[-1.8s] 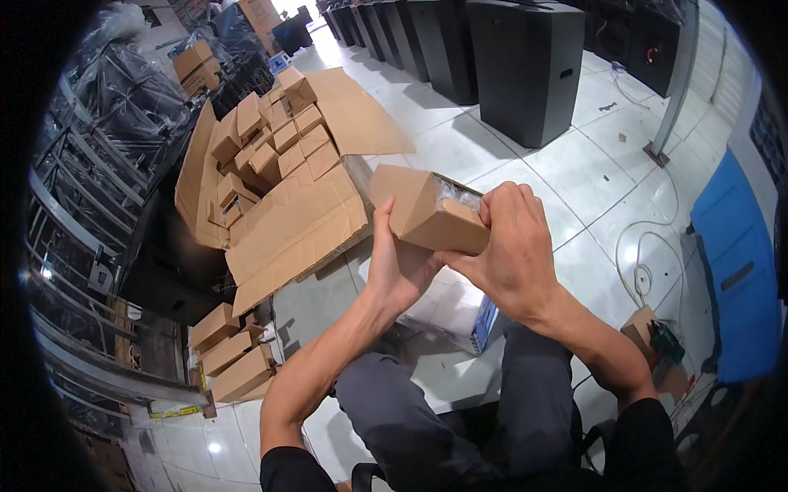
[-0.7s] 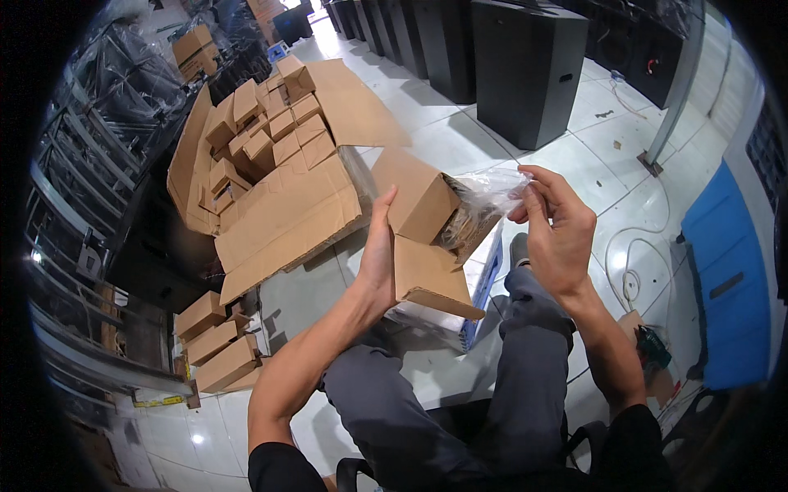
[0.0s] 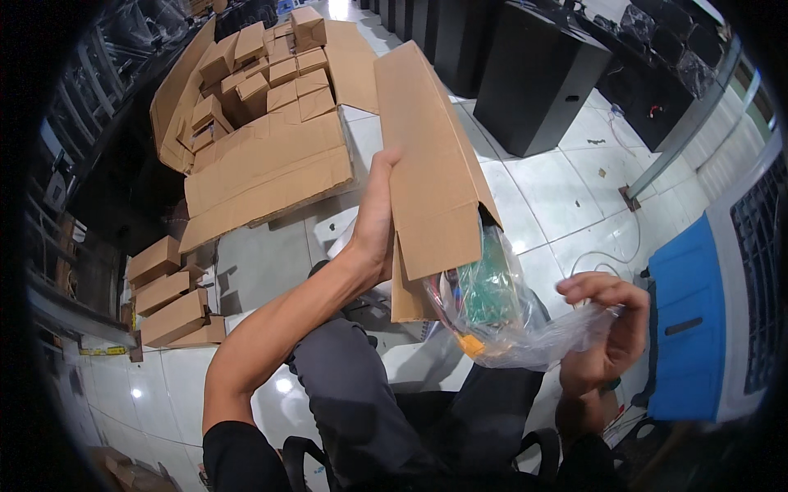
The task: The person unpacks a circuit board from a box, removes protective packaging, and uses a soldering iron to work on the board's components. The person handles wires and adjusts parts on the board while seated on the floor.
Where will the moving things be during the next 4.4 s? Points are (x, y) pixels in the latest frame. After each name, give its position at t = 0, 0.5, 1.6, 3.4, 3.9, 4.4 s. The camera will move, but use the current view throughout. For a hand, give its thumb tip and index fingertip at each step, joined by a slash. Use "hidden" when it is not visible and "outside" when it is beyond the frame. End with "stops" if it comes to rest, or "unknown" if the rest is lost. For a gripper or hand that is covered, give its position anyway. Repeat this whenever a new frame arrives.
long cardboard box with open flaps: (428, 166) (451, 141) (136, 284) (159, 266) stops
green circuit board: (480, 285) (470, 315) (532, 219) (439, 215) (416, 213) (415, 223)
clear plastic bag: (511, 307) (476, 328) (535, 221) (444, 221) (416, 213) (423, 229)
left hand: (399, 143)/(443, 168) (394, 129)/(433, 126) (149, 286)/(114, 279) (333, 218)/(341, 223) (378, 169)/(388, 177) (366, 183)/(373, 184)
right hand: (595, 316)/(596, 293) (467, 334)/(489, 230) (575, 279)/(562, 253) (477, 247)/(461, 243) (469, 282)/(465, 207) (487, 283)/(492, 230)

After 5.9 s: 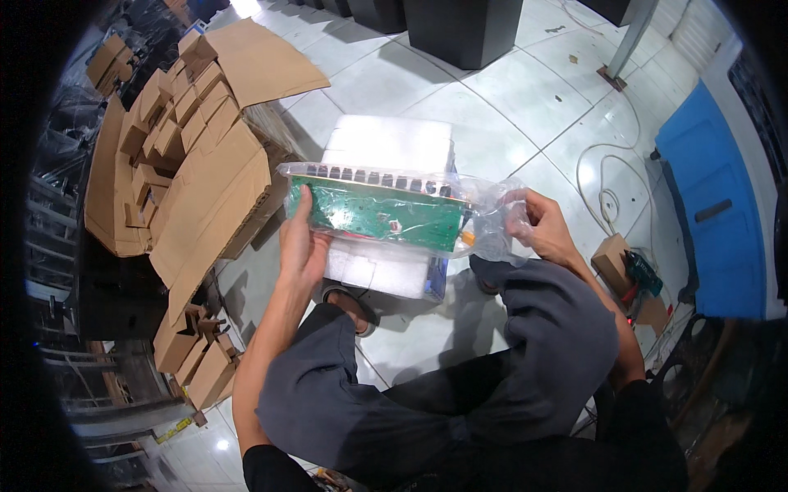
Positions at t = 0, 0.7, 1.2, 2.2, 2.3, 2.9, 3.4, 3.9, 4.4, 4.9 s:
green circuit board: (379, 209) (379, 210) (379, 210) (450, 141) (453, 134) (453, 115) (470, 139) (496, 128) (499, 137) (486, 130)
clear plastic bag: (404, 212) (404, 212) (395, 212) (465, 135) (469, 127) (473, 103) (488, 130) (502, 124) (510, 131) (502, 120)
left hand: (303, 188)/(320, 187) (303, 187)/(321, 185) (300, 186)/(317, 182) (341, 191)/(362, 175) (335, 181)/(361, 178) (349, 182)/(366, 172) (394, 197)/(400, 204) (398, 209)/(405, 214) (397, 217)/(394, 216) (405, 195)/(401, 184)
right hand: (499, 226)/(493, 204) (497, 224)/(498, 234) (483, 198)/(485, 220) (557, 38)/(566, 57) (566, 26)/(577, 40) outside/(587, 3) (602, 17)/(581, 22) (619, 1)/(594, 12) (607, 7)/(587, 22) outside/(576, 20)

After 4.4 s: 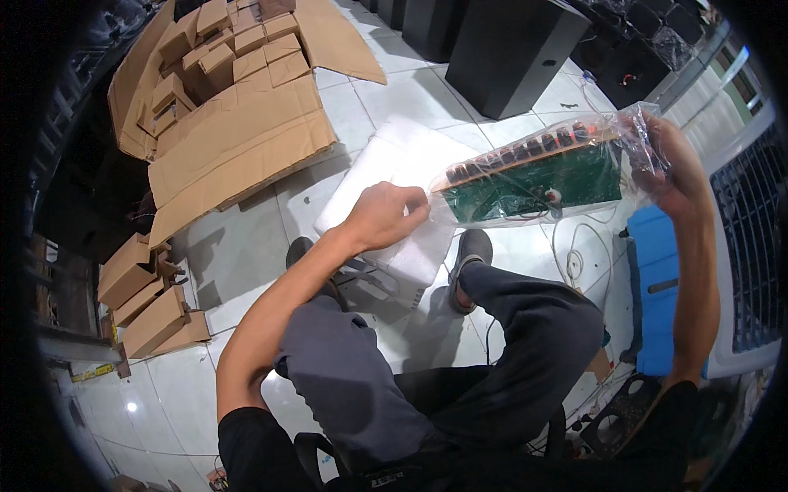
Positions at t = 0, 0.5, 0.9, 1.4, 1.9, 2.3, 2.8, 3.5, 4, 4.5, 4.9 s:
green circuit board: (532, 175) (527, 166) (529, 171) (542, 173) (582, 161) (607, 171) (628, 199) (638, 116) (615, 109) (598, 98) (576, 110)
clear plastic bag: (544, 172) (543, 163) (545, 170) (549, 176) (524, 162) (485, 167) (513, 217) (472, 189) (471, 203) (474, 172) (414, 191)
left hand: (425, 213)/(418, 213) (438, 197)/(436, 188) (436, 207)/(434, 201) (426, 205)/(423, 201) (394, 180)/(385, 179) (362, 169)/(351, 170) (416, 208)/(408, 168) (441, 223)/(423, 216) (451, 221)/(436, 200) (486, 215)/(467, 202) (443, 227)/(442, 222)
right hand: (634, 113)/(618, 118) (633, 106)/(614, 117) (635, 115)/(615, 122) (651, 127)/(638, 134) (717, 129)/(704, 134) (726, 133)/(704, 118) (697, 114)/(701, 120) unknown

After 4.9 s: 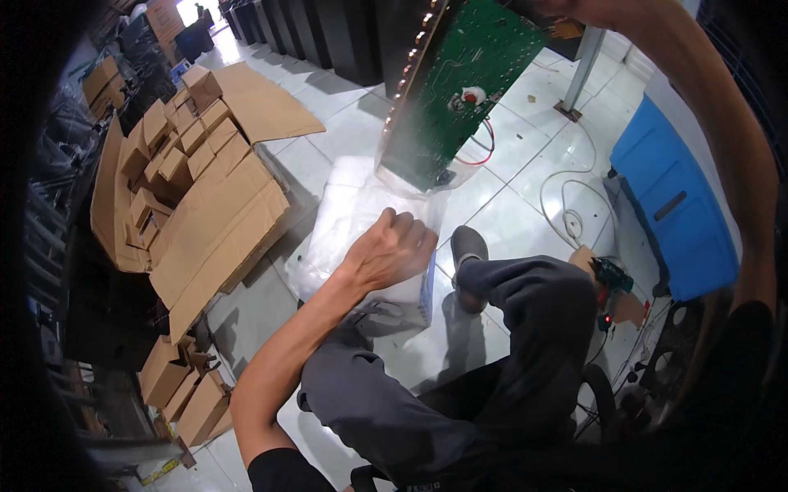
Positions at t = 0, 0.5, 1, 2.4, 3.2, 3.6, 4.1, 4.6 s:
green circuit board: (458, 92) (502, 83) (456, 90) (343, 220) stops
clear plastic bag: (376, 221) (310, 188) (316, 186) (236, 272) (304, 290) (243, 326) (151, 372) (211, 369)
left hand: (414, 244)/(411, 240) (338, 226)/(329, 227) (317, 225)/(304, 223) (245, 308)/(226, 299) (291, 301)/(263, 254) (220, 334)/(209, 326) (136, 380)/(138, 381) (203, 366)/(191, 359)
right hand: outside outside (415, 22)/(428, 44) (393, 213)/(381, 194) (318, 295)/(302, 265) (322, 297)/(291, 256) (294, 277)/(266, 250) (305, 259)/(282, 240)

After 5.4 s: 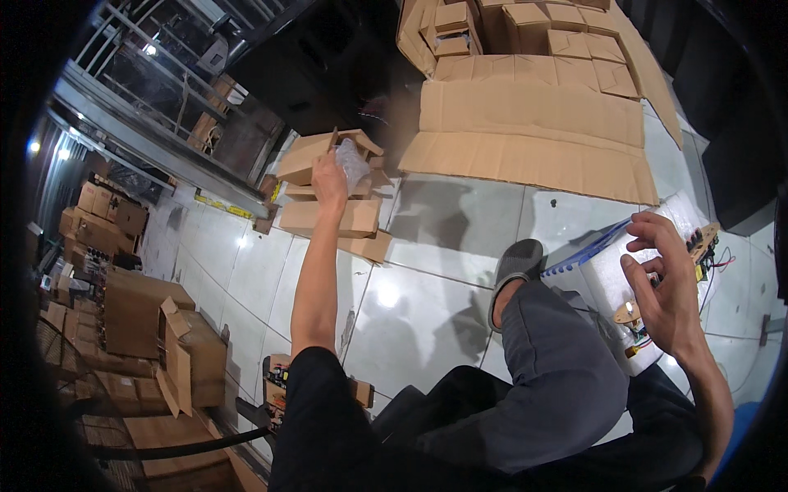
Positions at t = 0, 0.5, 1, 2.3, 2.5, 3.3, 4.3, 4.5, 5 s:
long cardboard box with open flaps: (318, 160) (392, 214) (497, 296) (472, 296) (482, 288) (482, 291) (487, 293) (510, 290) (498, 301)
clear plastic bag: (351, 164) (356, 258) (447, 311) (458, 334) (466, 332) (485, 342) hidden hidden hidden
left hand: (336, 164)/(332, 148) (330, 246)/(330, 237) (420, 289)/(424, 276) (491, 303)/(490, 299) (498, 295)/(493, 295) (486, 384)/(495, 316) (488, 363)/(492, 319) (499, 348)/(493, 329) (495, 340)/(498, 325)
right hand: (630, 264)/(630, 233) (591, 321)/(586, 298) (542, 341)/(542, 328) (539, 315)/(528, 305) (544, 311)/(533, 299) (547, 308)/(527, 294) (556, 309)/(552, 305) (577, 306)/(573, 303) (576, 306)/(574, 301)

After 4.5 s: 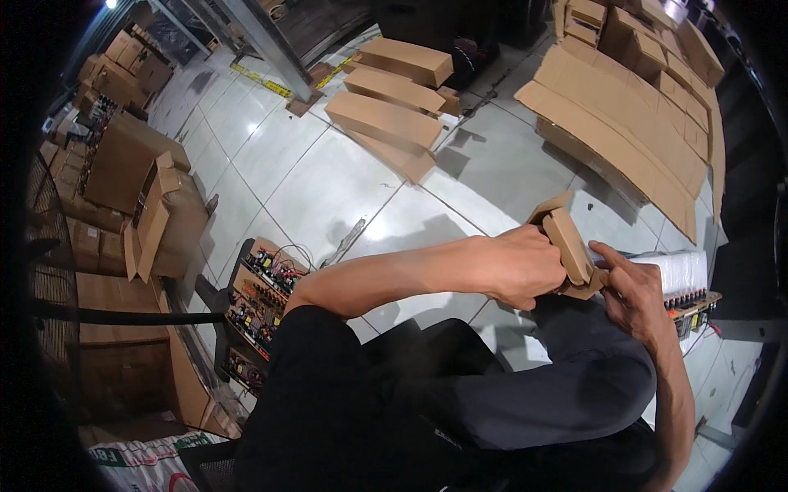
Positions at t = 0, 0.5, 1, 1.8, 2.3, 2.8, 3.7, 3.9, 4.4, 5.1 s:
long cardboard box with open flaps: (566, 246) (555, 253) (543, 254) (360, 174) (360, 157) (358, 157) (355, 162) (360, 161) (360, 154) (360, 154)
long cardboard box: (383, 121) (383, 121) (383, 121) (383, 121) (383, 121) (383, 121) (383, 121) (383, 121) (383, 121) (349, 138)
left hand: (524, 302)/(524, 282) (527, 292)/(534, 279) (515, 303)/(523, 282) (377, 207)/(381, 189) (378, 196)/(367, 199) (372, 173)/(349, 190) (368, 186)/(341, 185) (370, 183)/(343, 192) (407, 117)/(361, 123) (357, 155)/(335, 155)
right hand: (605, 290)/(609, 283) (603, 290)/(610, 281) (598, 292)/(607, 286) (590, 283)/(597, 266) (592, 284)/(597, 265) (586, 284)/(591, 268) stops

